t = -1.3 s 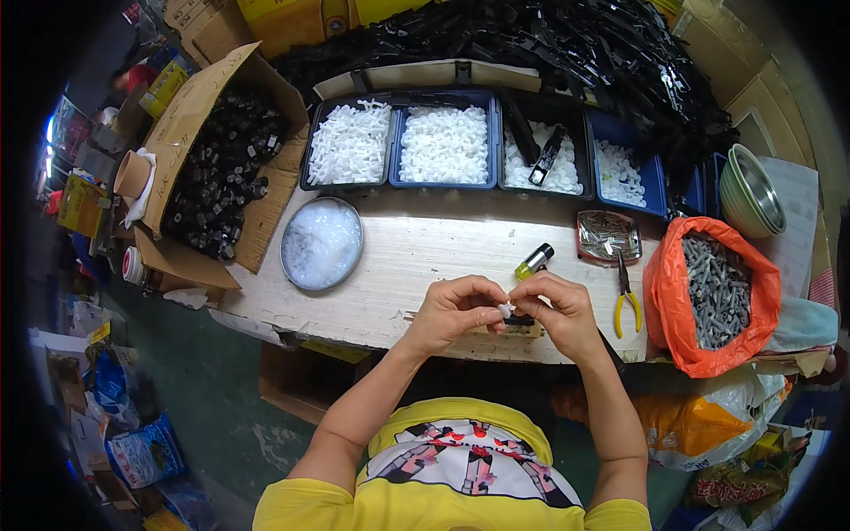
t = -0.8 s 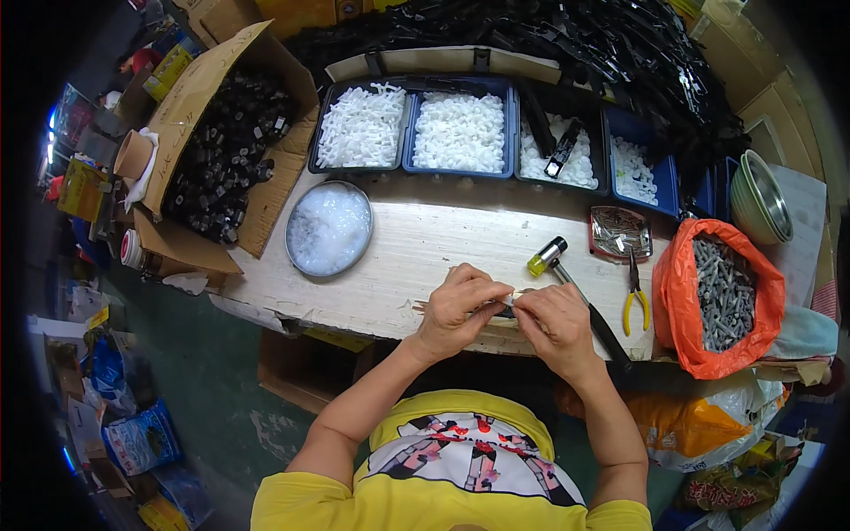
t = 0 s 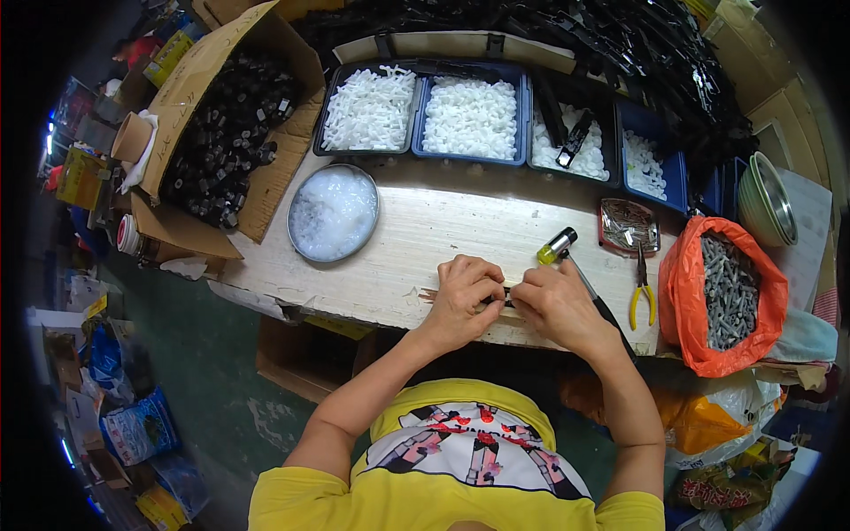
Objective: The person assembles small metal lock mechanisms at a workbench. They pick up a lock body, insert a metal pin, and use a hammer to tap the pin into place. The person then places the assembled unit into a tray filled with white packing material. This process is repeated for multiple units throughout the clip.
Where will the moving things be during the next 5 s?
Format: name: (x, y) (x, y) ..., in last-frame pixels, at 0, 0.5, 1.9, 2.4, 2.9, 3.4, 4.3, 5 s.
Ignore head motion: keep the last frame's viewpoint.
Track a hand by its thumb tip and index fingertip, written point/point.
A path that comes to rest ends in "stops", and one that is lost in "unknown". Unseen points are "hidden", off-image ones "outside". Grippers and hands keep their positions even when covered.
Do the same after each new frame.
small gray plastic pin: hidden hidden hidden hidden (618, 281) (490, 277) (541, 302) (535, 300)
small metal spring: hidden hidden hidden (306, 200) (326, 207) (468, 265) (477, 288) (497, 295)
left hand: (496, 304)/(499, 298) (508, 307)/(511, 297) (333, 127)/(331, 113) (301, 208)/(299, 202) (321, 213)/(324, 206) (457, 263)/(461, 259) (486, 294)/(489, 274) (503, 304)/(506, 281)
right hand: (523, 304)/(522, 299) (727, 309)/(738, 304) (736, 291)/(729, 289) (720, 273)/(726, 263) (616, 284)/(616, 268) (507, 294)/(503, 278) (554, 311)/(554, 294) (550, 308)/(547, 292)

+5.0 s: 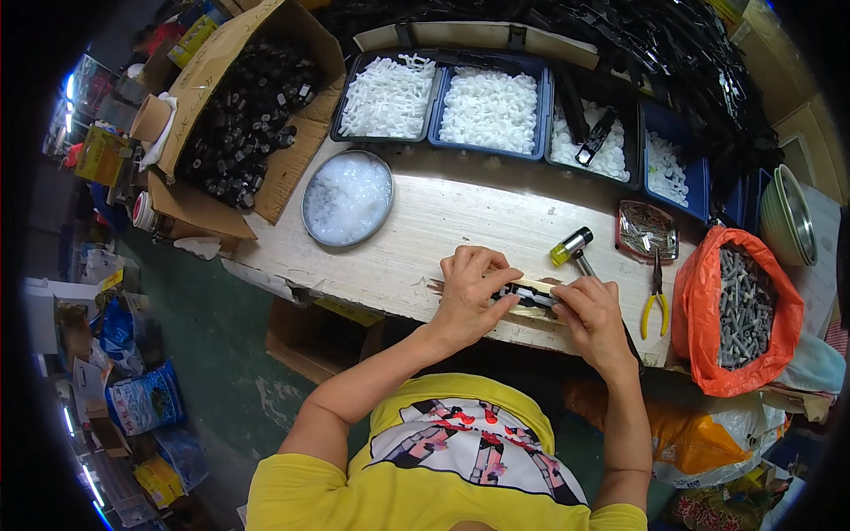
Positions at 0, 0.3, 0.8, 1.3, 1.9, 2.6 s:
left hand: (512, 301)/(517, 278) (512, 301)/(517, 276) (509, 305)/(515, 300) (506, 303)/(514, 300) (501, 305)/(514, 299) (497, 309)/(511, 302)
right hand: (559, 309)/(558, 292) (558, 309)/(555, 296) (562, 311)/(556, 297) (565, 321)/(557, 307) (564, 311)/(554, 306) (701, 143)/(708, 156)

